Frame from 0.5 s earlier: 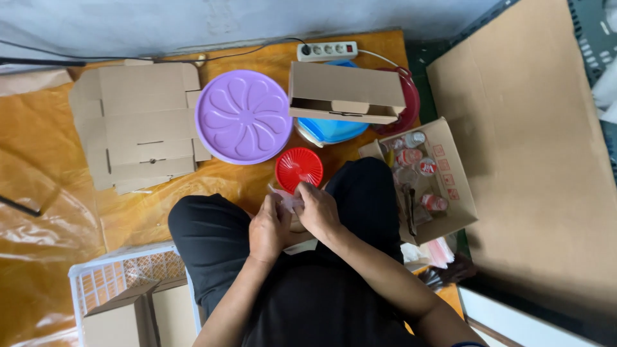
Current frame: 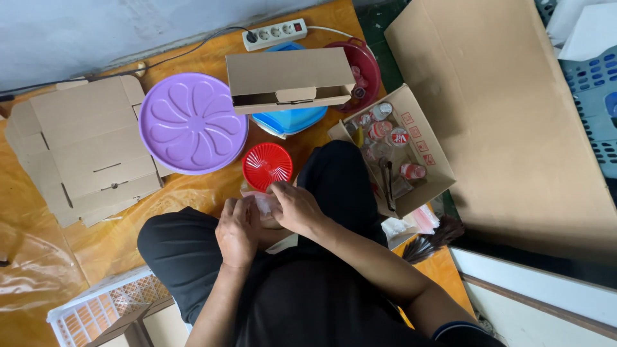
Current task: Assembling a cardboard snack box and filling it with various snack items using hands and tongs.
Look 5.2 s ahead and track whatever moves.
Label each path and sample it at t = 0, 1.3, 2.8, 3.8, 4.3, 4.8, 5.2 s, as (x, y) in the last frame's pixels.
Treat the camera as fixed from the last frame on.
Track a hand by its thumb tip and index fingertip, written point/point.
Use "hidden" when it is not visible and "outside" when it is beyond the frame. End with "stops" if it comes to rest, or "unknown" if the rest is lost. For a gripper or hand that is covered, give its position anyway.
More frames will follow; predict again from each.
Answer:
small clear plastic bag: (262, 203) (258, 205) (158, 215) (142, 208) (144, 206) (146, 207) (141, 206)
left hand: (254, 205)/(253, 201) (243, 207)/(240, 205) (152, 240)/(151, 236) (144, 234)/(141, 228) (146, 233)/(143, 226) (145, 236)/(146, 230) (145, 237)/(145, 232)
right hand: (273, 205)/(269, 193) (270, 218)/(265, 218) (391, 176)/(402, 178) (237, 146)/(250, 147) (245, 143)/(250, 151) (238, 144)/(247, 150) (238, 141)/(245, 147)

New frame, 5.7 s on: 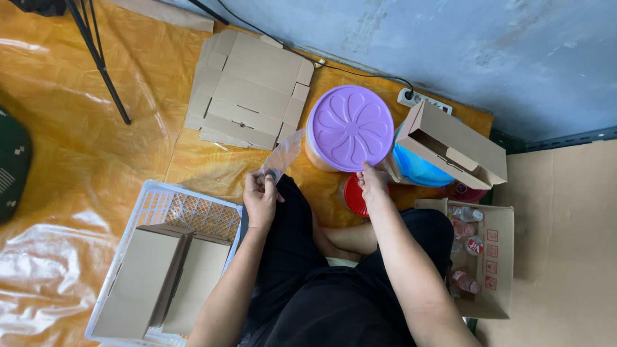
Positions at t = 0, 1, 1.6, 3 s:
small clear plastic bag: (282, 156) (293, 128) (241, 127) (313, 176)
round purple lid: (352, 128) (354, 124) (358, 99) (337, 160)
left hand: (266, 175)/(267, 171) (291, 152)/(292, 152) (240, 150)/(242, 148) (297, 183)/(293, 174)
right hand: (365, 158)/(365, 164) (317, 153)/(324, 149) (333, 123)/(343, 123) (330, 181)/(334, 174)

